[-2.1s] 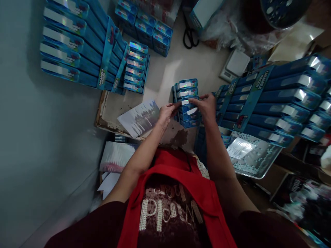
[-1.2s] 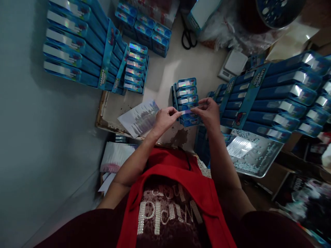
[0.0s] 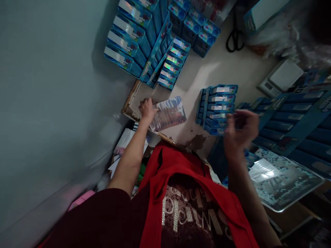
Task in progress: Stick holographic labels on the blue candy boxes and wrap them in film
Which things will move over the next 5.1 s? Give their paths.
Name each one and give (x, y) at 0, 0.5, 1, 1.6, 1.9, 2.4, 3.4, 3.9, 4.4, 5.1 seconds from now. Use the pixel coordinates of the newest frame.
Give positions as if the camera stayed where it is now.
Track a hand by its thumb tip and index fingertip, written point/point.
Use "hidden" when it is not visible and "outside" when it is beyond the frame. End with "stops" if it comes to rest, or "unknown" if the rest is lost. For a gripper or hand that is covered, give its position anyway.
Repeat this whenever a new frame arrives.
holographic label sheet: (168, 114) (165, 117) (164, 122) (169, 114) stops
holographic label strip: hidden hidden hidden (194, 132) (205, 131) (215, 124) stops
holographic label strip: hidden hidden hidden hidden (206, 145) (217, 136) (225, 136) (218, 139) (212, 134) (213, 133)
left hand: (161, 109)/(157, 104) (156, 112)/(157, 114) (156, 117)/(156, 118) (183, 117)/(186, 121) (204, 132)/(198, 129) (218, 125)/(208, 124) (208, 118)/(199, 121) (217, 138)/(208, 138) (207, 132)/(205, 134) (211, 131)/(205, 131)
right hand: (225, 116)/(228, 114) (160, 111)/(156, 106) (163, 121)/(159, 117) (197, 133)/(198, 136) (210, 132)/(210, 135) (223, 123)/(221, 126) (228, 120)/(234, 127) (222, 122)/(226, 130) (219, 133)/(229, 133) (218, 131)/(229, 131)

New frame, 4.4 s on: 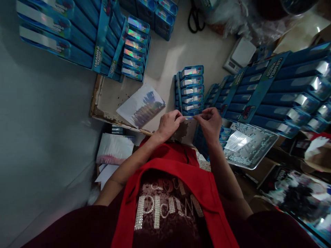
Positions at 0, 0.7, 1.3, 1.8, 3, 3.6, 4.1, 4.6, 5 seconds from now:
holographic label sheet: (141, 106) (141, 106) (141, 106) (141, 106) (141, 106) (143, 105) (139, 112) (145, 117) (147, 111)
tray of blue candy boxes: (191, 91) (191, 91) (193, 88) (191, 88) (147, 51) (132, 36) stops
left hand: (184, 117)/(183, 120) (188, 115)/(183, 116) (189, 96)/(186, 83) (186, 93)/(179, 81) (150, 27)/(141, 23) (135, 104)/(125, 96) (133, 103)/(136, 103) (137, 108)/(139, 110) (144, 100)/(145, 100)
right hand: (195, 115)/(204, 113) (194, 113)/(204, 112) (195, 102)/(204, 89) (190, 104)/(203, 87) (151, 49)/(161, 36) (159, 100)/(158, 98) (143, 101)/(138, 95) (146, 111)/(143, 108) (162, 111)/(164, 113)

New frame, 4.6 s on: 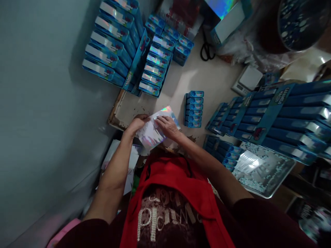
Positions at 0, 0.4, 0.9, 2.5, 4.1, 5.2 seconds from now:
holographic label strip: hidden hidden (188, 111) (194, 94) stops
left hand: (150, 120)/(151, 122) (157, 114)/(157, 113) (187, 110)/(181, 113) (191, 93)/(188, 97) unknown
right hand: (157, 124)/(154, 121) (174, 125)/(175, 127) (193, 108)/(193, 112) (205, 89)/(207, 94) (197, 98)/(204, 100) (161, 117)/(158, 112)

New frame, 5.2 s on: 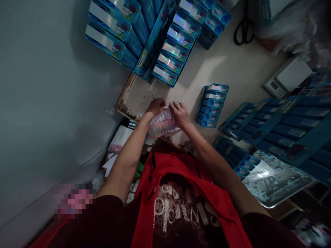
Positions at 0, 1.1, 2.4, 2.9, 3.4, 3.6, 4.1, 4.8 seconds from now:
holographic label sheet: (163, 121) (159, 113) (159, 113) (159, 113) (159, 113) (159, 113) (159, 113) (166, 119)
holographic label strip: hidden hidden (216, 117) (214, 118) (210, 112) stops
left hand: (168, 109)/(165, 107) (194, 113)/(187, 114) (204, 101)/(199, 103) (213, 116)/(204, 118) (204, 110)/(199, 113) (203, 109)/(199, 112) (206, 109)/(199, 111) (169, 107)/(168, 104)
right hand: (172, 110)/(169, 103) (198, 116)/(199, 119) (218, 102)/(224, 106) (219, 104)/(221, 111) (215, 111)/(223, 111) (215, 110)/(221, 110) (212, 110)/(222, 111) (187, 110)/(184, 106)

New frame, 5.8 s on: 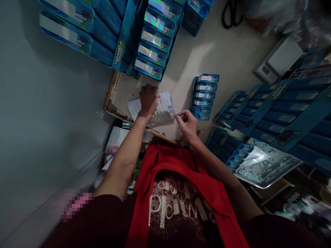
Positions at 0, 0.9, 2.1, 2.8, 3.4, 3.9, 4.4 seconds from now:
tray of blue candy boxes: (204, 96) (204, 96) (204, 96) (204, 96) (204, 96) (204, 98) (207, 76)
holographic label strip: (177, 115) (198, 112) (199, 110) (199, 110) (199, 110) hidden hidden
holographic label strip: hidden (202, 124) (203, 126) (198, 119) (196, 117) hidden hidden
left hand: (163, 95)/(160, 95) (195, 110)/(190, 113) (191, 112)/(188, 115) (193, 118)/(189, 121) (193, 115)/(190, 116) (200, 99)/(193, 95) unknown
right hand: (175, 114)/(177, 116) (206, 111)/(203, 113) (214, 109)/(216, 114) (204, 118)/(211, 118) (202, 115)/(210, 116) (213, 104)/(212, 101) (214, 87)/(211, 72)

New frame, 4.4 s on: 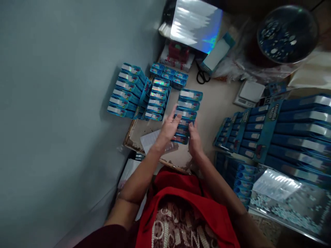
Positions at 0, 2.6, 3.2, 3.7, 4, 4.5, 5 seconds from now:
tray of blue candy boxes: (186, 116) (150, 95) stops
empty blue cardboard tray: (218, 54) (221, 51) (194, 105) (193, 111) (193, 111) (192, 111) (190, 113)
pair of blue candy boxes: (180, 80) (180, 80) (180, 80) (180, 81) (196, 88) (195, 100) (202, 98)
right hand: (189, 122)/(191, 112) (227, 46)/(240, 41) (183, 113)/(187, 116) (178, 83)/(182, 74) (192, 90)/(198, 78) (194, 104)/(195, 92) (165, 80)/(166, 65)

